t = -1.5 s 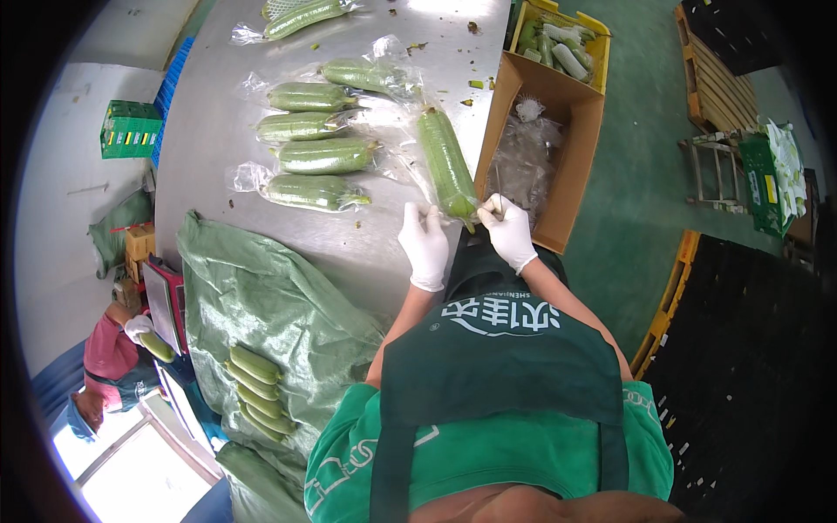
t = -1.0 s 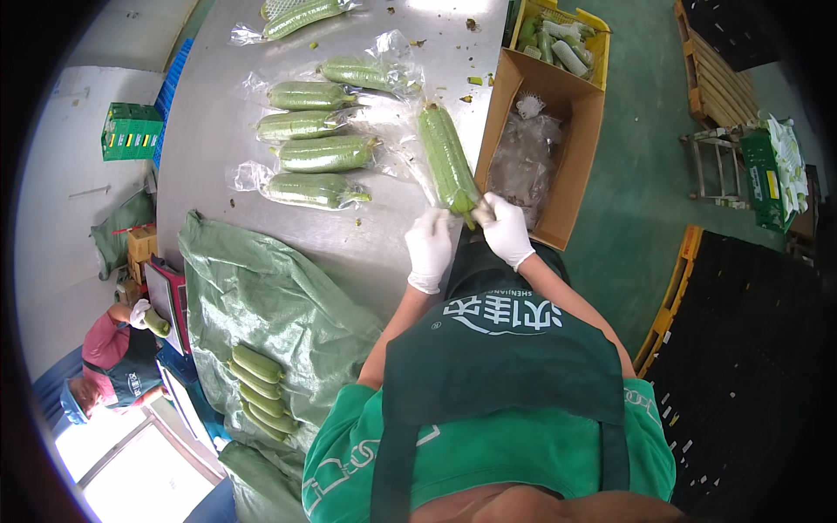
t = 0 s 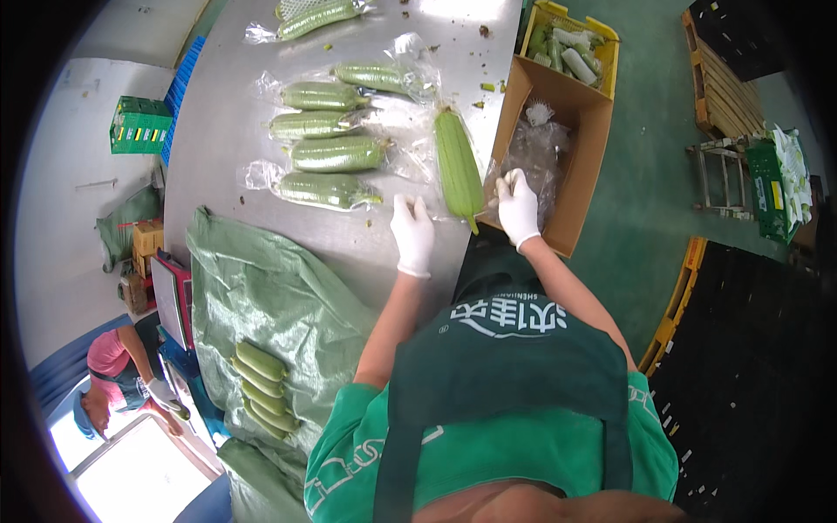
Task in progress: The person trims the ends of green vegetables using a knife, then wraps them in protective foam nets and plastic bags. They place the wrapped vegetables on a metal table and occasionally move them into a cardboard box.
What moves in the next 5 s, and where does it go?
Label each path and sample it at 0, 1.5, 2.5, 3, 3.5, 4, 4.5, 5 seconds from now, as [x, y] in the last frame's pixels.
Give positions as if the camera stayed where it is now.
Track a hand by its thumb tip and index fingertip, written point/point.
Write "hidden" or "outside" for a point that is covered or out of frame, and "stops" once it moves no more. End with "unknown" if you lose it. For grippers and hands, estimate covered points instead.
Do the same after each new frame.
green gourd: [458, 165] [456, 212] [407, 167] [436, 187] [216, 325] [245, 396] [255, 398] [255, 398]
green gourd: [323, 191] [323, 191] [323, 191] [323, 191] [323, 191] [323, 191] [321, 191] [332, 213]
knife with wooden handle: [498, 187] [506, 148] [510, 212] [514, 198] [573, 197] [566, 196] [514, 203] [452, 244]
clear plastic bag: [310, 188] [310, 188] [310, 188] [310, 188] [310, 188] [310, 188] [312, 190] [327, 209]
left hand: [415, 199]/[413, 202] [458, 251]/[441, 197] [381, 153]/[418, 137] [425, 165]/[464, 149] [247, 297]/[237, 307] [244, 360]/[227, 375] [331, 171]/[305, 194] [307, 204]/[329, 182]
right hand: [496, 182]/[503, 182] [479, 161]/[474, 161] [510, 194]/[495, 163] [504, 172]/[506, 137] [560, 168]/[551, 166] [549, 167]/[542, 167] [505, 203]/[501, 186] [453, 237]/[425, 215]

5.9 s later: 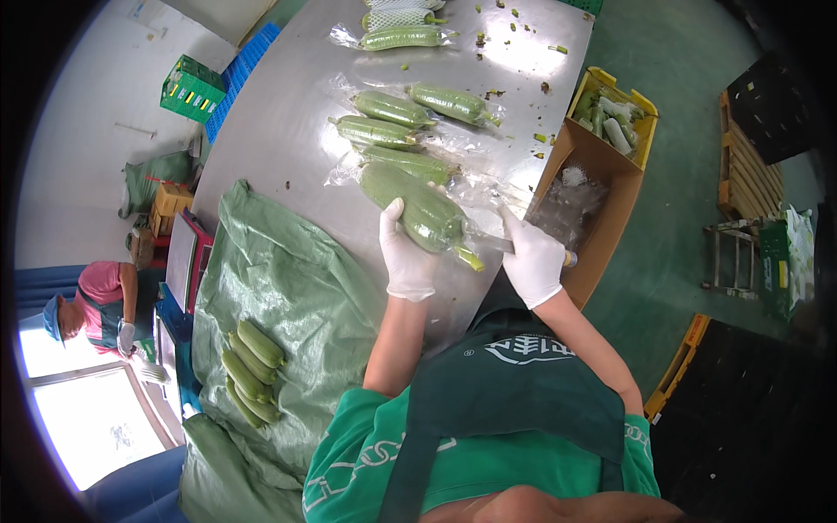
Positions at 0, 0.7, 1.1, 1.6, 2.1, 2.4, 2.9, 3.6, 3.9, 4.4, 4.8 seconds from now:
green gourd: [413, 207] [421, 212] [477, 201] [464, 191] [475, 195] [483, 197] [482, 193] [479, 187] [482, 190] [484, 195] [487, 195]
knife with wooden handle: [510, 247] [538, 221] [528, 241] [491, 237] [507, 225] [520, 239] [521, 230] [510, 213] [515, 209] [520, 197] [529, 224]
clear plastic bag: [403, 199] [413, 201] [472, 190] [461, 178] [472, 182] [479, 185] [479, 184] [476, 177] [479, 180] [479, 185] [482, 186]
left hand: [392, 197]/[420, 182] [410, 198]/[426, 194] [469, 195]/[477, 190] [474, 257]/[468, 233] [468, 239]/[463, 240] [472, 235]/[467, 239] [470, 228]/[469, 232] [481, 220]/[476, 219] [477, 221]/[472, 221] [481, 221]/[477, 222] [481, 234]/[477, 240]
right hand: [515, 242]/[500, 207] [532, 238]/[532, 212] [502, 249]/[507, 244] [476, 243]/[483, 240] [498, 239]/[502, 239] [506, 236]/[510, 239] [505, 228]/[512, 232] [505, 214]/[513, 216] [503, 213]/[510, 215] [515, 198]/[520, 199] [518, 218]/[517, 225]

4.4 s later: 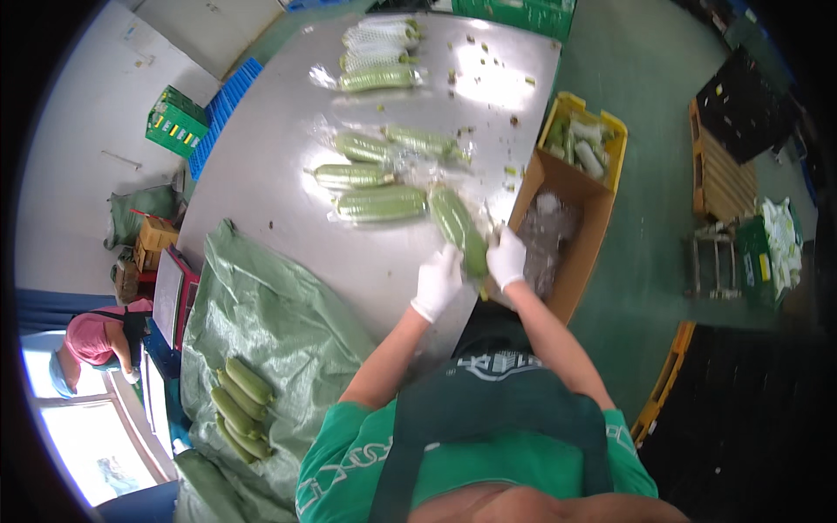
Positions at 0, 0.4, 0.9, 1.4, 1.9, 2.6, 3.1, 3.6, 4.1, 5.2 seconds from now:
green gourd: [459, 231] [461, 231] [459, 234] [466, 238] [479, 268] [448, 274] [468, 264] [474, 266] [417, 216] [387, 256]
knife with wooden handle: [494, 230] [504, 255] [504, 249] [484, 236] [571, 193] [530, 203] [535, 203] [536, 227] [543, 230] [548, 290]
clear plastic bag: [454, 222] [457, 223] [454, 226] [469, 217] [529, 217] hidden hidden hidden hidden hidden
left hand: [458, 256]/[454, 257] [459, 269]/[455, 274] [442, 273]/[437, 268] [455, 249]/[472, 244] [456, 277]/[482, 275] [424, 315]/[440, 265] [461, 304]/[456, 251] [463, 298]/[461, 245] [406, 206]/[431, 197] [352, 256]/[422, 230]
right hand: [489, 232]/[494, 232] [493, 250]/[493, 257] [497, 250]/[498, 253] [486, 235]/[485, 230] [563, 189]/[566, 190] [500, 202]/[489, 204] [505, 222]/[505, 233] [524, 228]/[518, 223] [543, 230]/[542, 208] [536, 253]/[532, 254]

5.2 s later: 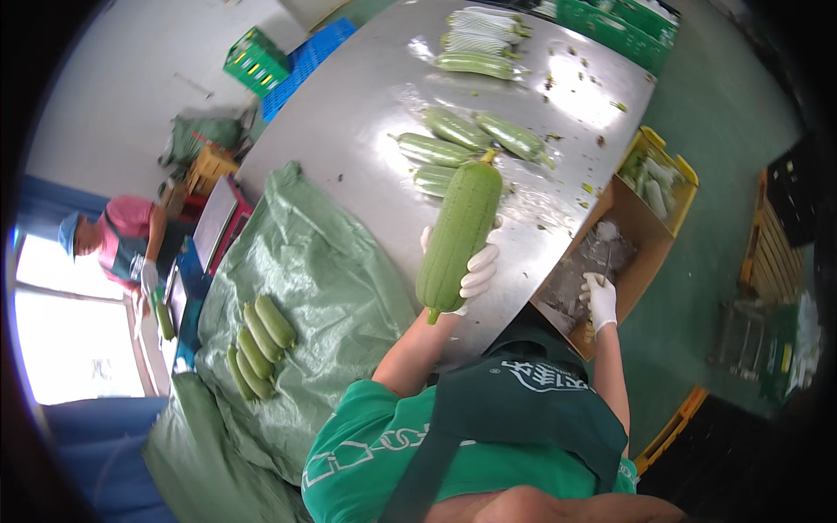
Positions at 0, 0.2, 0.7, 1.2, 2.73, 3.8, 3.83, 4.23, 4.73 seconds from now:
green gourd: [459, 235] [412, 249] [234, 312] [264, 334] [264, 334] hidden hidden hidden hidden
green gourd: [433, 180] [433, 180] [433, 180] [433, 180] [484, 228] [521, 219] [522, 220] [516, 222] [516, 224]
knife with wooden handle: [590, 314] [589, 309] [621, 332] [609, 323] [547, 283] hidden hidden hidden hidden
clear plastic bag: [434, 182] [434, 182] [434, 182] [434, 182] [478, 222] [529, 212] [530, 213] [522, 214] [523, 215]
left hand: [423, 227]/[497, 220] [385, 241]/[449, 227] [256, 310]/[233, 313] [319, 231]/[303, 216] [465, 204]/[486, 205] [520, 208]/[515, 204] [521, 208]/[518, 205] [519, 213]/[506, 210] [504, 267]/[508, 256]
right hand: [588, 274]/[583, 274] [583, 270]/[578, 272] [606, 289]/[605, 290] [599, 283]/[594, 285] [550, 275]/[545, 260] [517, 274]/[536, 243] [517, 269]/[536, 243] [522, 267]/[522, 269] [510, 270]/[514, 270]

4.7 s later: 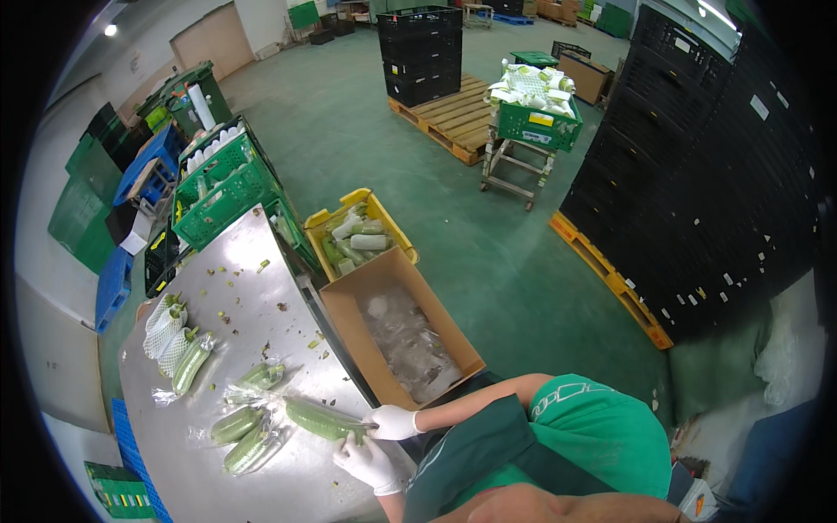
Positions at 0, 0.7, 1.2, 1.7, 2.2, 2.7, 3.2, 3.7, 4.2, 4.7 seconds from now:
green gourd: [324, 421] [332, 420] [334, 417] [330, 413] [318, 423] [310, 420] [310, 426] [303, 432] [326, 434] [329, 435]
knife with wooden handle: hidden [375, 418] [376, 407] [366, 412] [355, 416] [345, 420] [342, 415] [331, 399] [324, 404] [337, 407]
clear plastic bag: [315, 417] [321, 416] [322, 414] [320, 409] [311, 419] [304, 415] [304, 421] [298, 426] [318, 425] [320, 427]
left hand: [363, 441]/[353, 436] [377, 434]/[370, 444] [377, 432]/[377, 438] [375, 433]/[383, 433] [353, 447]/[357, 451] [335, 443]/[337, 445] [335, 449]/[323, 448] [318, 440]/[315, 430] [336, 431]/[341, 419] [337, 429]/[343, 415]
right hand: [368, 434]/[371, 429] [376, 427]/[379, 421] [379, 422]/[384, 419] [372, 424]/[373, 417] [362, 429]/[355, 423] [355, 436]/[349, 432] [348, 427]/[348, 411] [336, 404]/[331, 399] [324, 428]/[332, 422] [330, 428]/[339, 415]

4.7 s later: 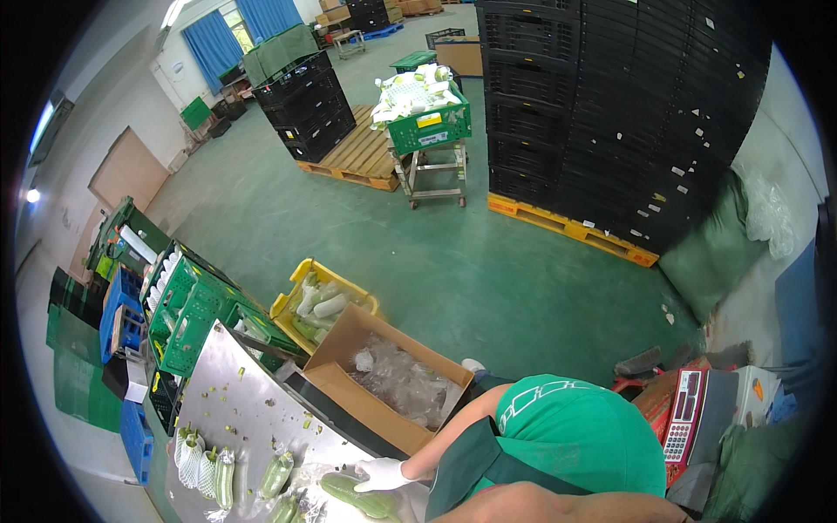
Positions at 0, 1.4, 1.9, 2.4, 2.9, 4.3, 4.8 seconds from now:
knife with wooden handle: [353, 468] [332, 396] [329, 347] [324, 445] [334, 441] [338, 452] [352, 369]
clear plastic bag: [344, 490] [334, 462] [329, 390] [307, 460] stops
left hand: [361, 487]/[365, 472] [359, 513]/[373, 483] [411, 516]/[359, 512] [409, 501]/[353, 506] [391, 504]/[346, 509] [387, 506]/[341, 518] [397, 505]/[354, 520]
right hand: [354, 488]/[360, 474] [325, 416]/[323, 416] [333, 361]/[325, 338] [327, 469]/[323, 466] [331, 456]/[335, 449] [334, 447]/[314, 450] [356, 372]/[346, 366]

